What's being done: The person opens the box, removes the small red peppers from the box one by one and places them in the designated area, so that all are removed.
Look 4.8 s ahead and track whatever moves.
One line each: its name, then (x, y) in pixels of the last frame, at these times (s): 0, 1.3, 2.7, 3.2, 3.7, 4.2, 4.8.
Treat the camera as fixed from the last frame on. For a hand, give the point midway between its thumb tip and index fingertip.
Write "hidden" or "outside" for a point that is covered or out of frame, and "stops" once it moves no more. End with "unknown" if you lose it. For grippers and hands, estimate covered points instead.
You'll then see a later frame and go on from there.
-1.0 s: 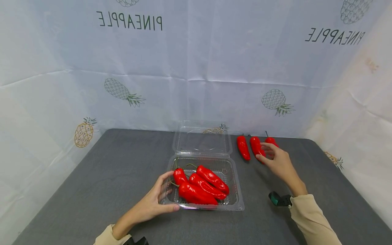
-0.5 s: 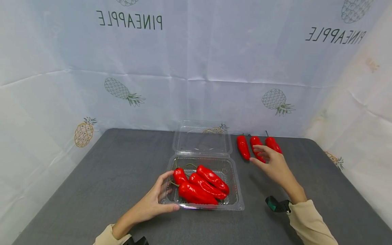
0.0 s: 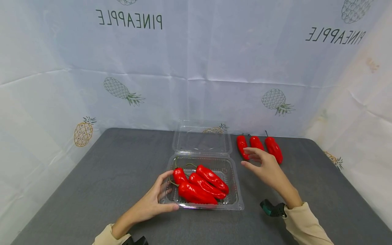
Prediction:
right hand: (245, 159) (219, 173) (209, 180) (209, 180) (209, 179) (210, 177) (207, 177)

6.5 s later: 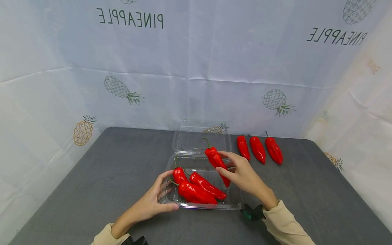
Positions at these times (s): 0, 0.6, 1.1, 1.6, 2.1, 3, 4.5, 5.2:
small red pepper: (219, 164) (230, 158) (238, 152) (248, 149) (257, 146) (272, 145) (289, 147) (290, 149)
right hand: (217, 164) (229, 157) (239, 151) (249, 147) (260, 144) (275, 143) (291, 145) (294, 148)

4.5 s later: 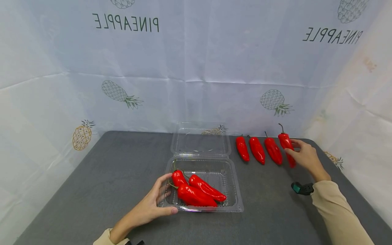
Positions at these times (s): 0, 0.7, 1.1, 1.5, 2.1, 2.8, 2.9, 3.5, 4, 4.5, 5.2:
right hand: (290, 145) (293, 148) (293, 149) (293, 151) (294, 153) (294, 153) (294, 152) (295, 151) (291, 149) (281, 148) (272, 149)

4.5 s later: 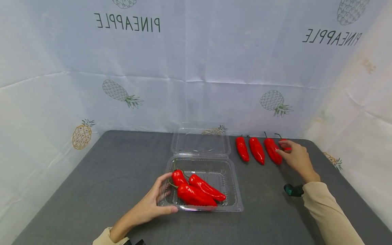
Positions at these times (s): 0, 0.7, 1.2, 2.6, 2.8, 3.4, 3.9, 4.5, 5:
right hand: (281, 148) (271, 149) (264, 152) (242, 164) (238, 166) (225, 175) (217, 181) (207, 184) (202, 186)

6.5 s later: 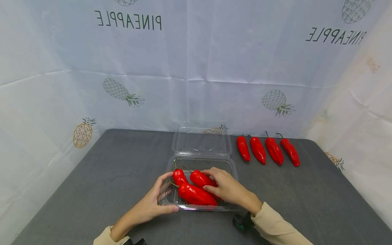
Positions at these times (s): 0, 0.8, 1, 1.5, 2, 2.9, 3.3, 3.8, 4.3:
small red pepper: (205, 182) (213, 175) (216, 174) (225, 173) (237, 171) (247, 171) (248, 175) (249, 178) (250, 179)
right hand: (202, 183) (210, 173) (214, 172) (224, 169) (236, 165) (248, 165) (250, 168) (251, 171) (252, 173)

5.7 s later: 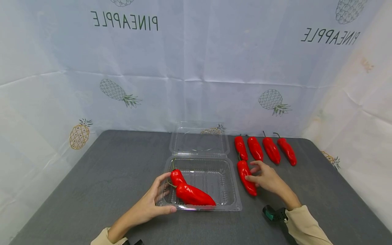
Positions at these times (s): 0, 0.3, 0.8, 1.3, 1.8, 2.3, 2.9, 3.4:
right hand: (250, 173) (249, 173) (249, 171) (245, 170) (236, 171) (225, 178) (214, 187) (204, 192)

